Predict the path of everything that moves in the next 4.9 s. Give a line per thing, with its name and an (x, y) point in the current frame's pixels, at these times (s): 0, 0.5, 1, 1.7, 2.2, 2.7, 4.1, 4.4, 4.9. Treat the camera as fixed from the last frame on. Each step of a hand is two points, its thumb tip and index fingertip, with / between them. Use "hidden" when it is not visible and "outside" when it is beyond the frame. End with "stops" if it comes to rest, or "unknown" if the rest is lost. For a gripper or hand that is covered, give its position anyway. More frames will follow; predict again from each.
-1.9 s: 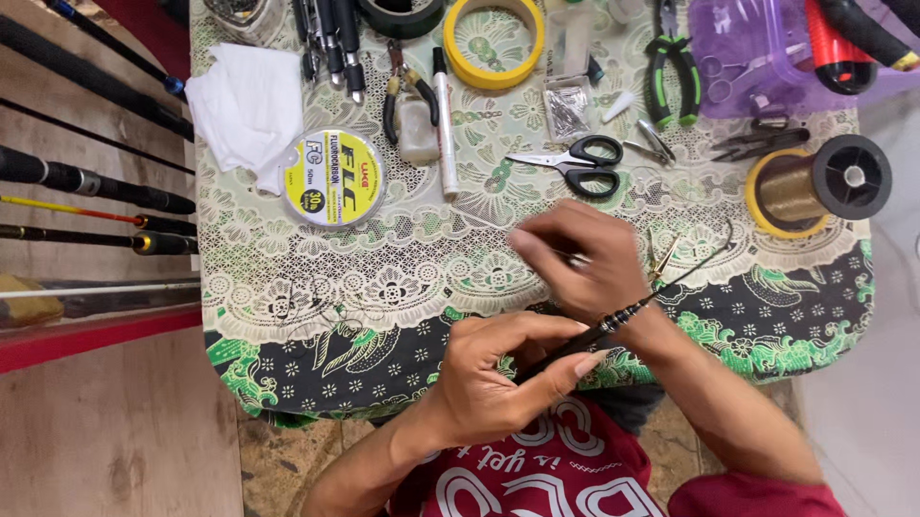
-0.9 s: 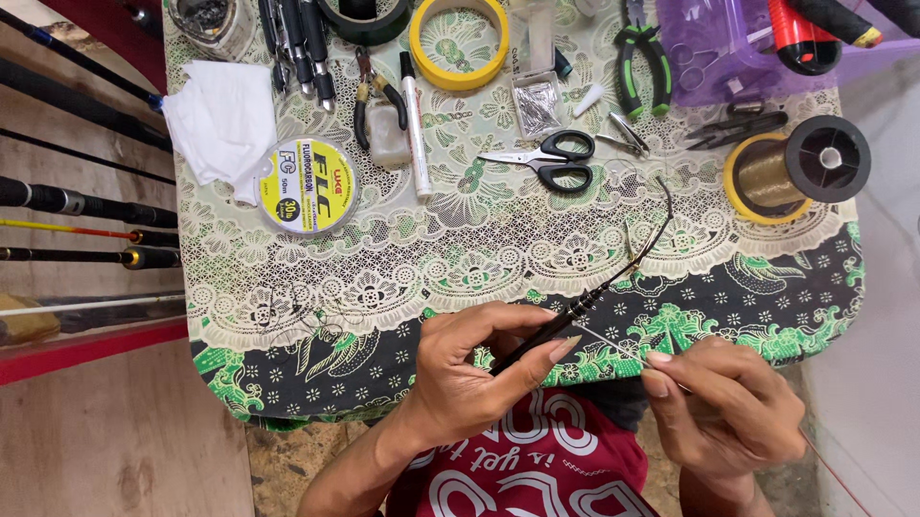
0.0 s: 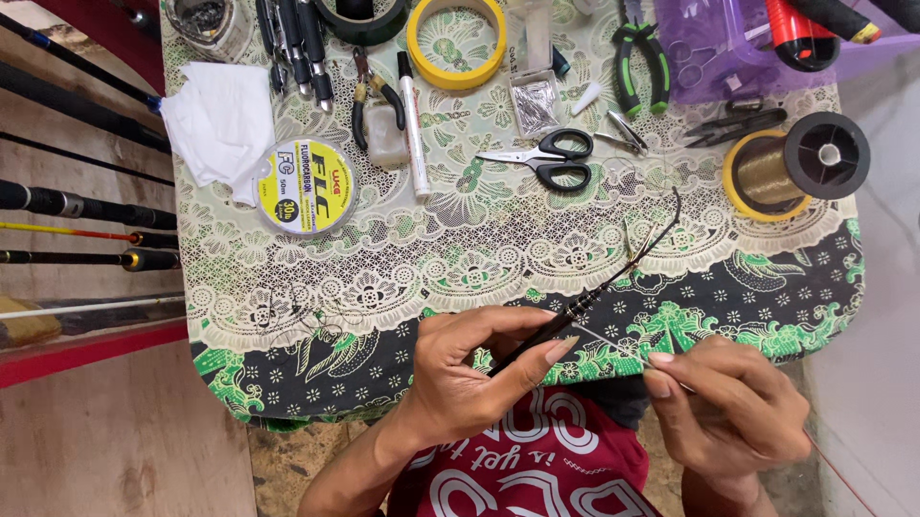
black telescopic fishing rod: (517, 350) (519, 356) (543, 358) (487, 383) (503, 358) (485, 341) (531, 301) (526, 302) (507, 301)
gold metal nail clipper: (634, 251) (634, 251) (634, 251) (634, 251) (640, 234) (649, 208) (615, 200) (640, 186) (632, 229)
long thin metal needle: (621, 349) (653, 212) (468, 112) stops
left hand: (558, 350)/(547, 319) (558, 356)/(549, 329) (574, 372)/(562, 349) (556, 365)/(547, 341) (559, 334)/(544, 317) (544, 302)/(552, 297) (550, 311)/(555, 278) (546, 310)/(550, 286) (540, 308)/(538, 275)
right hand: (654, 370)/(668, 359) (671, 230)/(671, 243) (479, 139)/(488, 150) (559, 118)/(574, 123) (625, 259)/(639, 250) (641, 221)/(653, 222) (585, 273)/(618, 209) (674, 221)/(643, 197) (657, 236)/(635, 231)

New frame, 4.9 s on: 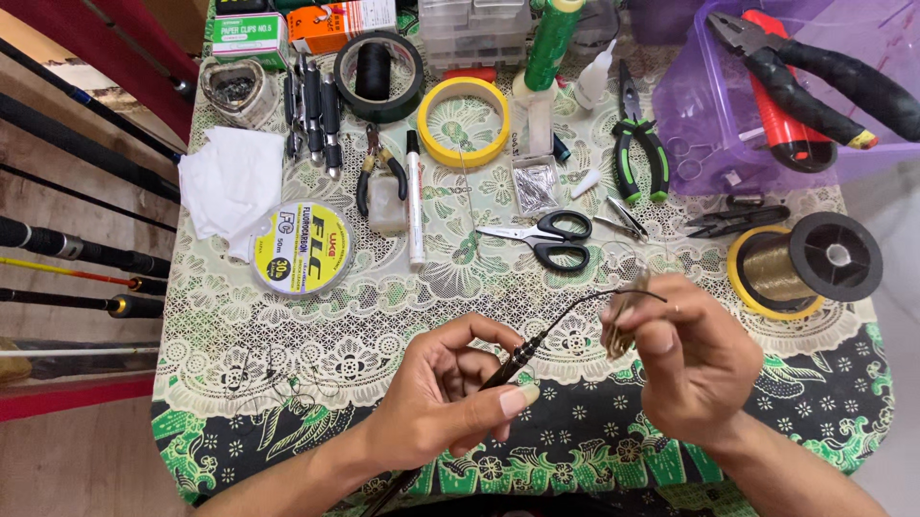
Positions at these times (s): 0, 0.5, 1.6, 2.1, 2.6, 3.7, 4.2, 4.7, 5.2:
gold metal nail clipper: (624, 319) (617, 360) (579, 388) (567, 402) (565, 400) (563, 396) (647, 374) (597, 428) hidden
left hand: (521, 399)/(523, 360) (529, 396)/(525, 395) (527, 405)/(511, 404) (529, 410)/(512, 413) (530, 410)/(512, 413) (529, 408)/(499, 407) (544, 403)/(524, 415) (537, 402)/(532, 407) (537, 403)/(536, 394)
right hand: (651, 330)/(628, 321) (626, 395)/(680, 335) (577, 414)/(633, 378) (563, 427)/(621, 411) (558, 428)/(615, 412) (560, 414)/(604, 406) (659, 396)/(714, 338) (536, 443)/(514, 403) (673, 348)/(663, 336)

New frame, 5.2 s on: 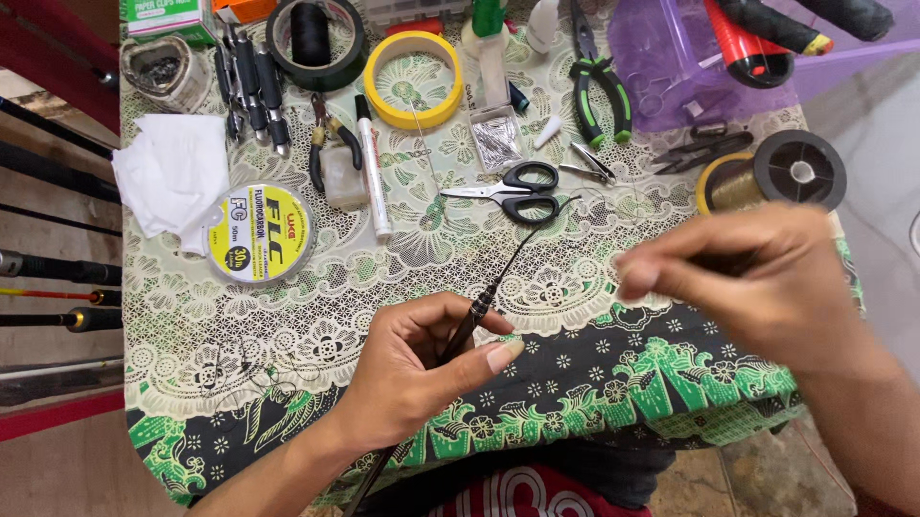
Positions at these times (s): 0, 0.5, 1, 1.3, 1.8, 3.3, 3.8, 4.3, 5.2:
black telescopic fishing rod: (450, 352) (454, 347) (473, 343) (490, 353) stops
gold metal nail clipper: hidden hidden hidden hidden (604, 339) (564, 377) stops
left hand: (509, 349)/(509, 342) (500, 349)/(491, 350) (501, 352)/(522, 336) (520, 364)/(537, 335) (517, 359)/(539, 329) (518, 360)/(542, 327) (518, 361)/(541, 330) (520, 360)/(536, 347) (519, 364)/(540, 329)
right hand: (639, 274)/(629, 263) (594, 282)/(580, 265) (615, 284)/(625, 251) (595, 322)/(588, 292) (619, 374)/(601, 350) (545, 402)/(605, 395) stops

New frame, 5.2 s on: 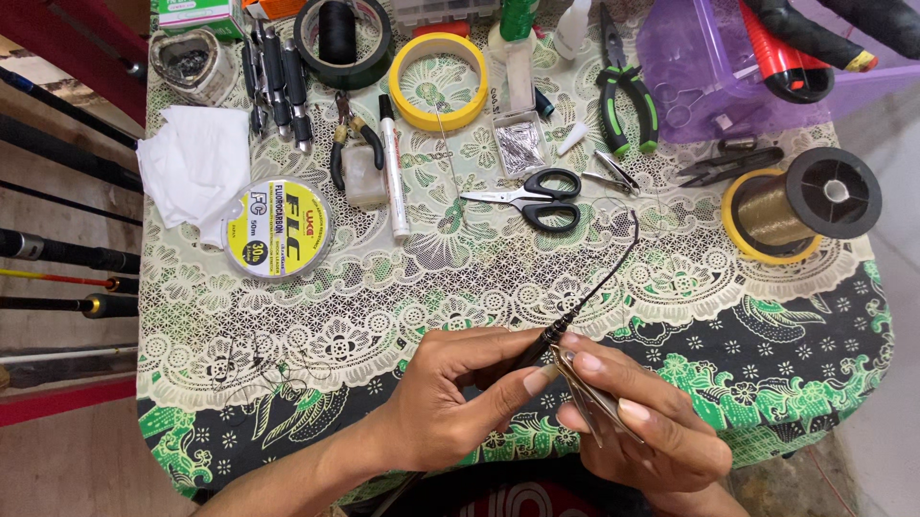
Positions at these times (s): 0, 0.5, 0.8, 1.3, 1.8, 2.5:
black telescopic fishing rod: (517, 365) (518, 364) (516, 365) (518, 364) (520, 368) (525, 403)
gold metal nail clipper: (588, 391) (589, 391) (589, 391) (588, 390) (683, 325) (695, 323)
right hand: (568, 417)/(633, 415) (572, 418)/(631, 414) (569, 417)/(630, 413) (575, 413)/(631, 411) (650, 342)/(718, 295) (623, 375)/(611, 345)

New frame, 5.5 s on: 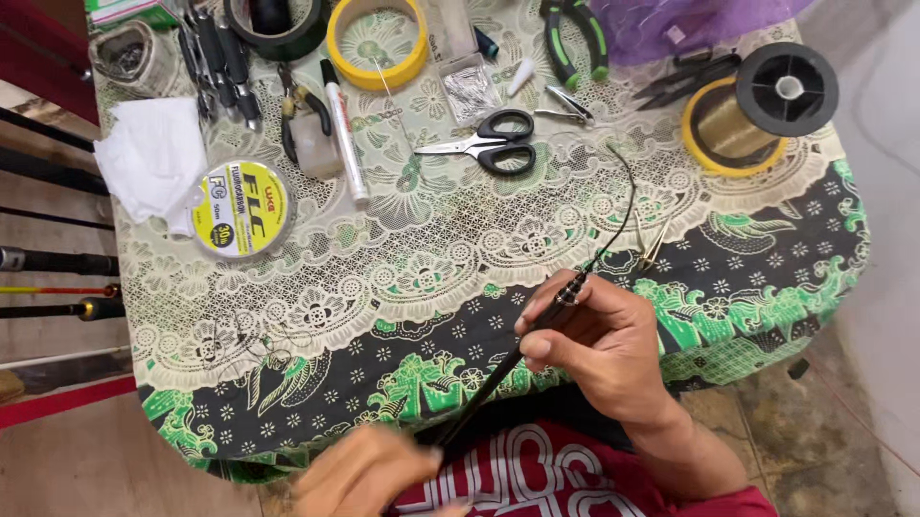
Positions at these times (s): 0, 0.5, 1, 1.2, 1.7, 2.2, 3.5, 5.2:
black telescopic fishing rod: (496, 376) (511, 369) (512, 366) (512, 367) (518, 371) (520, 364) (510, 322) (543, 274)
left hand: (477, 501)/(443, 451) (506, 402)/(498, 374) (504, 403)/(496, 371) (506, 406)/(495, 372) (513, 409)/(501, 377) (512, 405)/(501, 375) (401, 482)/(401, 423) (413, 476)/(413, 441)
right hand: (521, 339)/(532, 321) (600, 308)/(564, 273) (593, 292)/(560, 288) (602, 287)/(563, 277) (620, 283)/(580, 276) (609, 290)/(565, 284) (597, 229)/(559, 185) unknown

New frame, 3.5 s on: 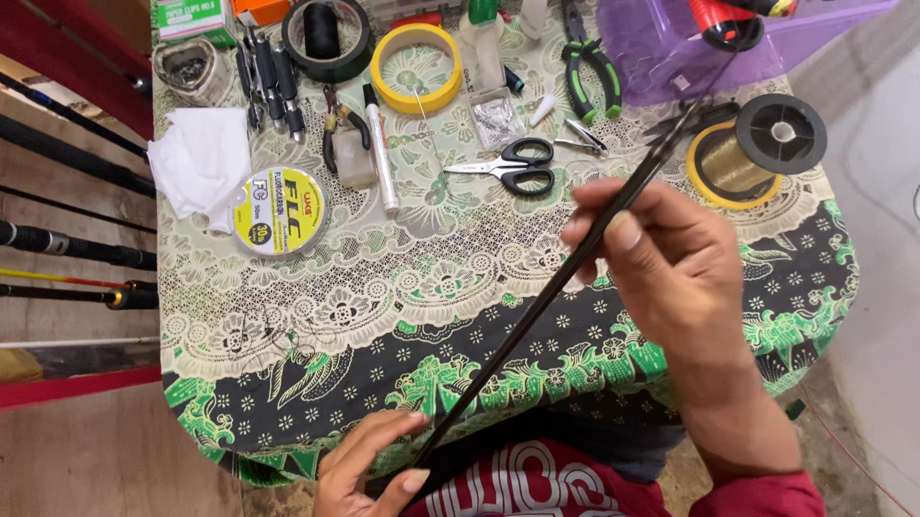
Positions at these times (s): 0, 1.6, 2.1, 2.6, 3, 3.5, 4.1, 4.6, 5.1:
black telescopic fishing rod: (532, 316) (554, 287) (583, 253) (609, 245) (527, 323) (505, 330) (487, 349) (486, 351) (491, 371)
left hand: (420, 467)/(419, 415) (423, 475)/(423, 442) (444, 452)/(444, 424) (477, 430)/(470, 406) (490, 396)/(484, 369) (494, 370)/(488, 342) (492, 367)/(487, 342) (495, 366)/(490, 342) (459, 439)/(430, 425)

